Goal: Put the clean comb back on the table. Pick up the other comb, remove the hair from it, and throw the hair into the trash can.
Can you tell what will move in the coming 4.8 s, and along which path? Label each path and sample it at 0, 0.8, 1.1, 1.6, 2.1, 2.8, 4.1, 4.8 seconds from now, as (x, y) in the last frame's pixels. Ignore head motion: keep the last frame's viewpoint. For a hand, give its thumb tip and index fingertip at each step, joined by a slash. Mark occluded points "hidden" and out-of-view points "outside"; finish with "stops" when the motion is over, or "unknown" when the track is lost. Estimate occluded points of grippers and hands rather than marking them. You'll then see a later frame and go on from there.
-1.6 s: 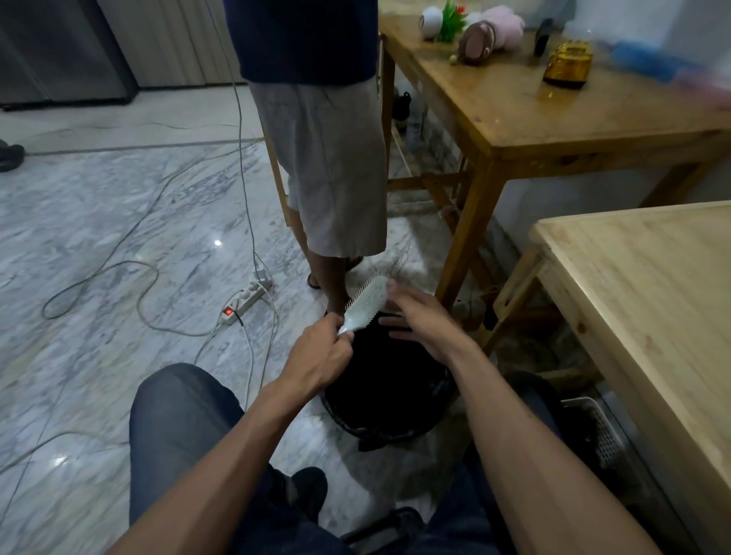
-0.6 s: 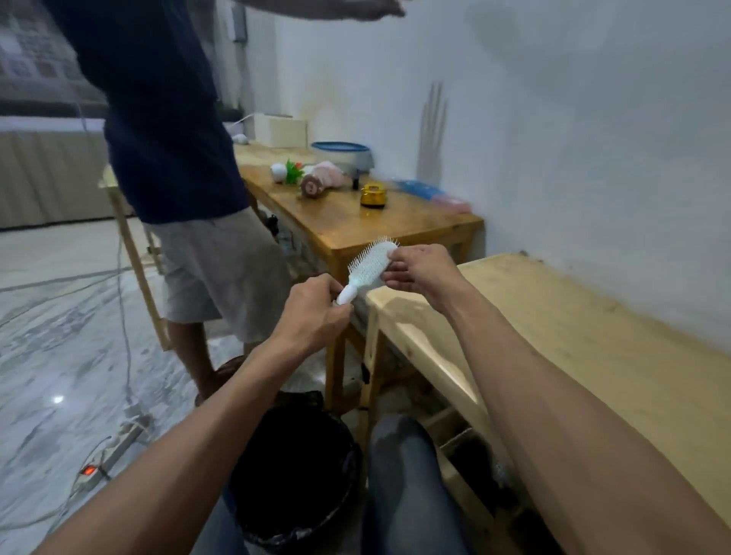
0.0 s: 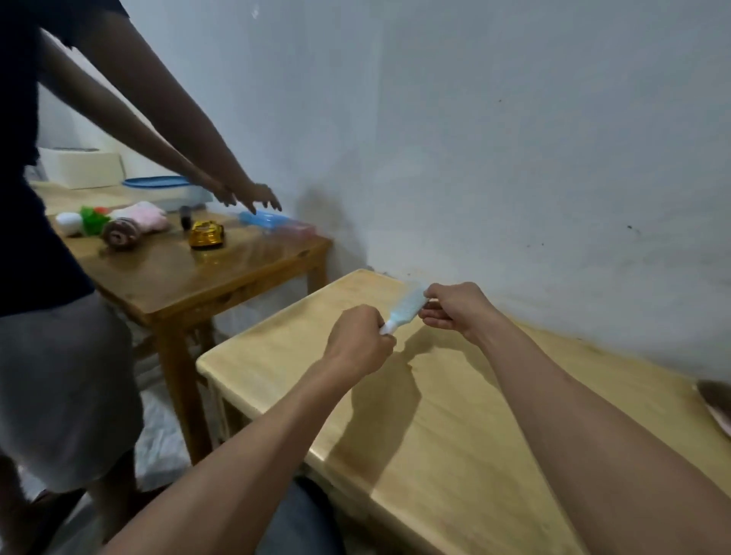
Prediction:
light blue hairbrush: (395, 319) (445, 314) (446, 306) (441, 315) (441, 315) (441, 315) hidden hidden
pale pink hairbrush: (720, 412) (720, 412) (720, 412) (720, 412) (685, 406) (337, 341) outside outside
clump of brown hair: (717, 395) (717, 395) (717, 395) (717, 395) (685, 359) (342, 302) (95, 553) outside
left hand: (389, 336)/(379, 339) (440, 315)/(433, 319) (454, 317)/(430, 300) outside/(703, 446) outside/(696, 416) (346, 327)/(349, 349) outside outside
right hand: (427, 296)/(426, 303) (470, 301)/(470, 304) (487, 292)/(493, 297) (710, 359)/outside (673, 361)/(692, 370) (351, 298)/(356, 307) (154, 494)/(159, 499) (153, 528)/(151, 532)

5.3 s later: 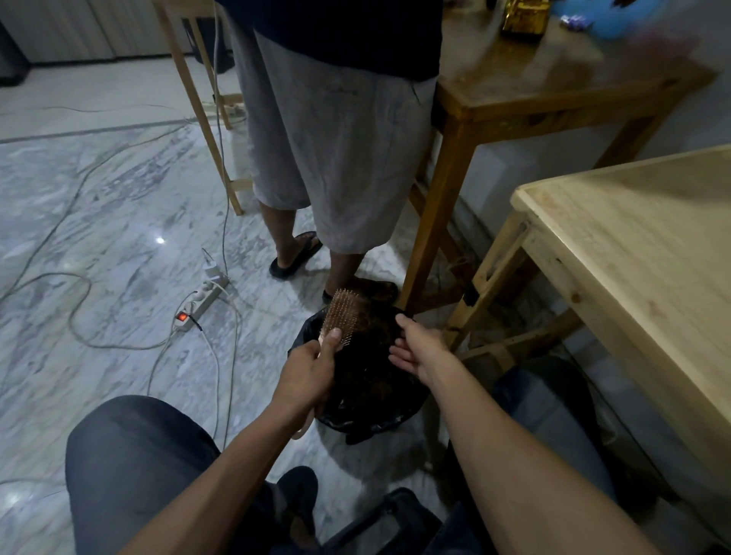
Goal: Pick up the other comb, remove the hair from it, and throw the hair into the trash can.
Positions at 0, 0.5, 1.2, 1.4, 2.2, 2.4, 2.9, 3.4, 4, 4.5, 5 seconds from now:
pale pink hairbrush: (330, 341) (351, 335) (313, 336) (316, 337) (329, 343) (340, 341) (329, 356) (326, 358) (316, 359) (325, 364) (319, 364)
clump of brown hair: (348, 314) (370, 308) (332, 309) (335, 313) (347, 318) (361, 316) (354, 324) (349, 331) (334, 331) (352, 335) (338, 340)
left hand: (336, 324)/(335, 364) (357, 321)/(354, 355) (319, 320)/(319, 356) (319, 321)/(319, 359) (338, 330)/(327, 366) (349, 328)/(335, 362) (334, 347)/(322, 382) (335, 345)/(319, 378) (340, 363)/(321, 374) (328, 378)/(317, 388) (320, 378)/(317, 386)
right hand: (397, 316)/(401, 331) (432, 339)/(431, 338) (372, 303)/(362, 317) (350, 331)/(350, 330) (362, 301)/(364, 302) (379, 290)/(383, 293) (399, 282)/(399, 294) (374, 307)/(374, 308) (349, 302)/(350, 294) (390, 291)/(392, 304) (355, 328)/(357, 328)

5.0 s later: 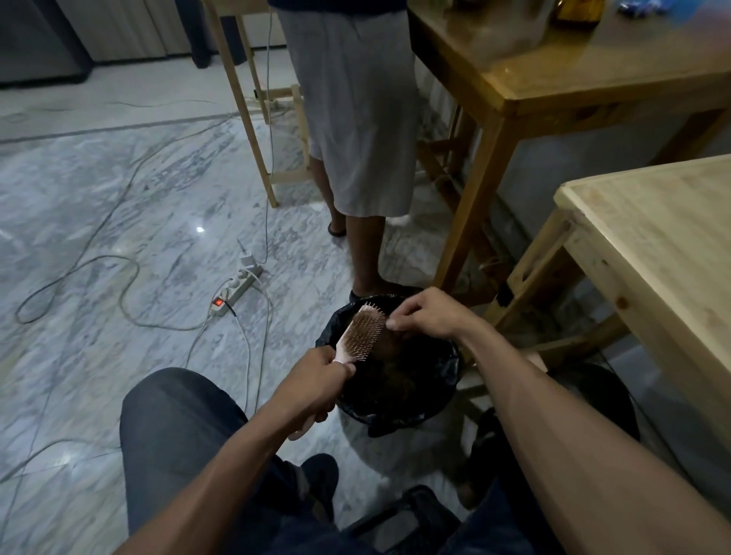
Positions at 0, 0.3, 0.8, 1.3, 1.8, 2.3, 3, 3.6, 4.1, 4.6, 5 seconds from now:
pale pink hairbrush: (347, 354) (331, 351) (352, 340) (340, 337) (363, 334) (360, 328) (349, 336) (365, 325) (338, 317) (358, 314) (353, 304)
clump of brown hair: (368, 331) (355, 324) (379, 321) (390, 318) (406, 335) stops
left hand: (348, 367)/(345, 375) (330, 368)/(328, 369) (353, 349)/(352, 353) (343, 347)/(343, 354) (368, 345)/(367, 352) (364, 338)/(363, 342) (351, 347)/(347, 350) (365, 333)/(357, 331) (334, 326)/(325, 324) (355, 330)/(347, 321) (341, 315)/(336, 294)
right hand: (384, 322)/(386, 321) (407, 293)/(409, 302) (376, 314)/(386, 323) (416, 296)/(416, 306) (391, 299)/(395, 296) (420, 290)/(411, 272) (416, 306)/(408, 304) (389, 295)/(386, 295) (413, 291)/(410, 296) (387, 308)/(380, 275) (374, 299)/(368, 309)

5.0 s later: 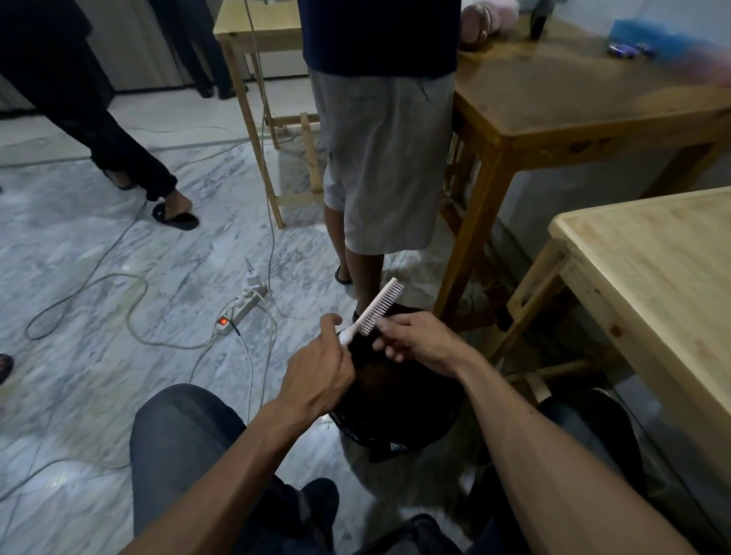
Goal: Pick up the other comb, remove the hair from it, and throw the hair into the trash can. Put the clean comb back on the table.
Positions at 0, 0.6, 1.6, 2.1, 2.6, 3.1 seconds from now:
pale pink hairbrush: (355, 327) (339, 316) (455, 255) outside outside outside
left hand: (343, 338)/(339, 318) (328, 331)/(327, 324) (448, 290)/(454, 264) outside outside outside
right hand: (376, 323)/(371, 332) (421, 347)/(399, 325) (490, 203)/(493, 207) outside outside outside

